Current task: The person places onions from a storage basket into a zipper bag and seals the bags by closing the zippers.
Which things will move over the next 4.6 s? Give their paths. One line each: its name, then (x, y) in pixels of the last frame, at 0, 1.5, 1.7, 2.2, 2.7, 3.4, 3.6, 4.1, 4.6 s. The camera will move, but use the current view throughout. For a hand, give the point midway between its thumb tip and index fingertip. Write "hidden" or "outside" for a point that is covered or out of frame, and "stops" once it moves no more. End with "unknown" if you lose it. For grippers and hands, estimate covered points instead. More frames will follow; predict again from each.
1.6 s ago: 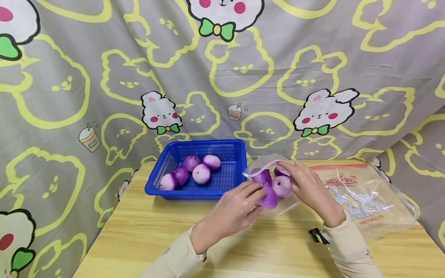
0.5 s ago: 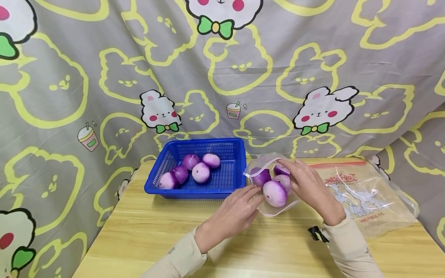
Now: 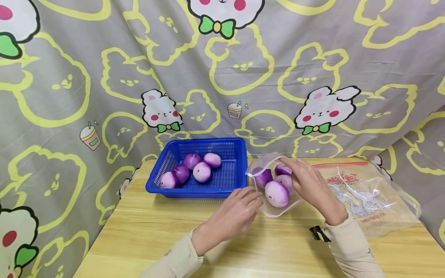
purple and white onion: (169, 181) (169, 181) (169, 181) (168, 180) (168, 179) (180, 173) (190, 173) (224, 184) (268, 197)
left hand: (260, 208) (204, 187) (197, 184) (182, 176) (176, 181) (185, 173) (191, 172) (225, 189) (269, 204)

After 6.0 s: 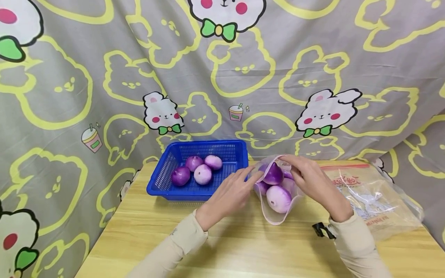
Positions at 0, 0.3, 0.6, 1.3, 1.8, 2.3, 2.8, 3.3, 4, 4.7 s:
clear bag with pale pink zipper: (277, 190) (282, 176) (276, 165) (277, 156) (280, 182) (278, 184) (277, 184) stops
pale purple onion: (279, 198) (285, 190) (285, 174) (297, 167) (295, 186) (285, 179) stops
purple and white onion: (273, 174) (274, 165) (268, 158) (282, 162) (283, 192) stops
left hand: (256, 181) (260, 166) (254, 146) (241, 138) (247, 179) (249, 181) (244, 186) (186, 167) (179, 174) (181, 169)
right hand: (287, 162) (287, 147) (295, 158) (311, 143) (303, 179) (289, 167) (284, 166) (284, 169) stops

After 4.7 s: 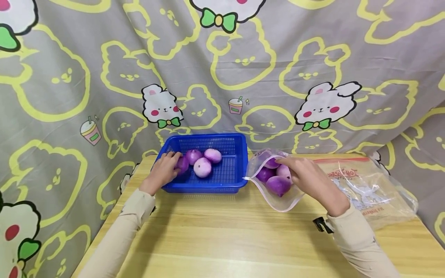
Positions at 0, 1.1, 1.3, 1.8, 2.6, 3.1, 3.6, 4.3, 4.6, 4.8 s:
clear bag with pale pink zipper: (276, 180) (280, 180) (280, 180) (281, 181) (284, 174) (283, 170) (289, 196) (285, 204) stops
dark purple onion: (180, 164) (251, 175) (265, 180) (280, 184) (290, 184) (293, 172) (304, 177) hidden hidden hidden
left hand: (181, 163) (250, 181) (265, 186) (282, 190) (259, 176) (256, 155) (249, 173) (247, 187) (249, 191) (248, 194)
right hand: (284, 165) (284, 166) (284, 166) (283, 163) (289, 156) (316, 166) (330, 166) (249, 176) (254, 186) (255, 185)

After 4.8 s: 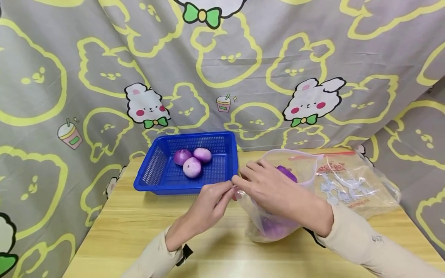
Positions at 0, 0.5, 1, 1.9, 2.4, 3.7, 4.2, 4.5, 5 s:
clear bag with pale pink zipper: (275, 201) (280, 203) (276, 203) (270, 203) (271, 203) (268, 205) stops
left hand: (237, 194) (239, 195) (236, 194) (228, 194) (227, 193) (221, 193) (217, 191) (215, 190) (212, 190)
right hand: (243, 184) (249, 185) (254, 182) (261, 180) (265, 181) (279, 180) (287, 175) (296, 173) (309, 175)

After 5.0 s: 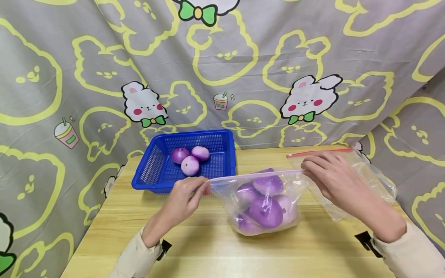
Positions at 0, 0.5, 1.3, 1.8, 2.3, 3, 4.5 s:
clear bag with pale pink zipper: (261, 201) (261, 200) (272, 198) (276, 183) (284, 165) (308, 159) (307, 159)
printed bag with red zipper: (346, 179) (346, 179) (346, 179) (349, 181) (379, 175) (305, 176) (252, 186)
dark purple onion: (268, 183) (266, 182) (279, 180) (281, 164) (284, 149) hidden hidden
left hand: (209, 188) (209, 184) (235, 189) (243, 167) (254, 161) (272, 172) (215, 176)
right hand: (305, 172) (313, 172) (321, 163) (333, 198) (372, 180) (333, 190) (288, 171)

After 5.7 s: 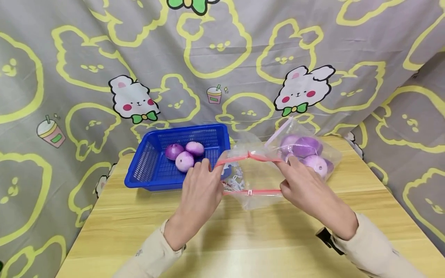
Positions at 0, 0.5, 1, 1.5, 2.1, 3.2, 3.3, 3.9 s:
printed bag with red zipper: (249, 171) (247, 167) (255, 177) (257, 179) (254, 178) (253, 172) stops
left hand: (220, 167) (227, 167) (243, 197) (244, 202) (244, 205) (244, 203) (245, 202) (208, 169)
right hand: (282, 173) (265, 157) (263, 159) (261, 162) (257, 160) (260, 157) (261, 158) (260, 154)

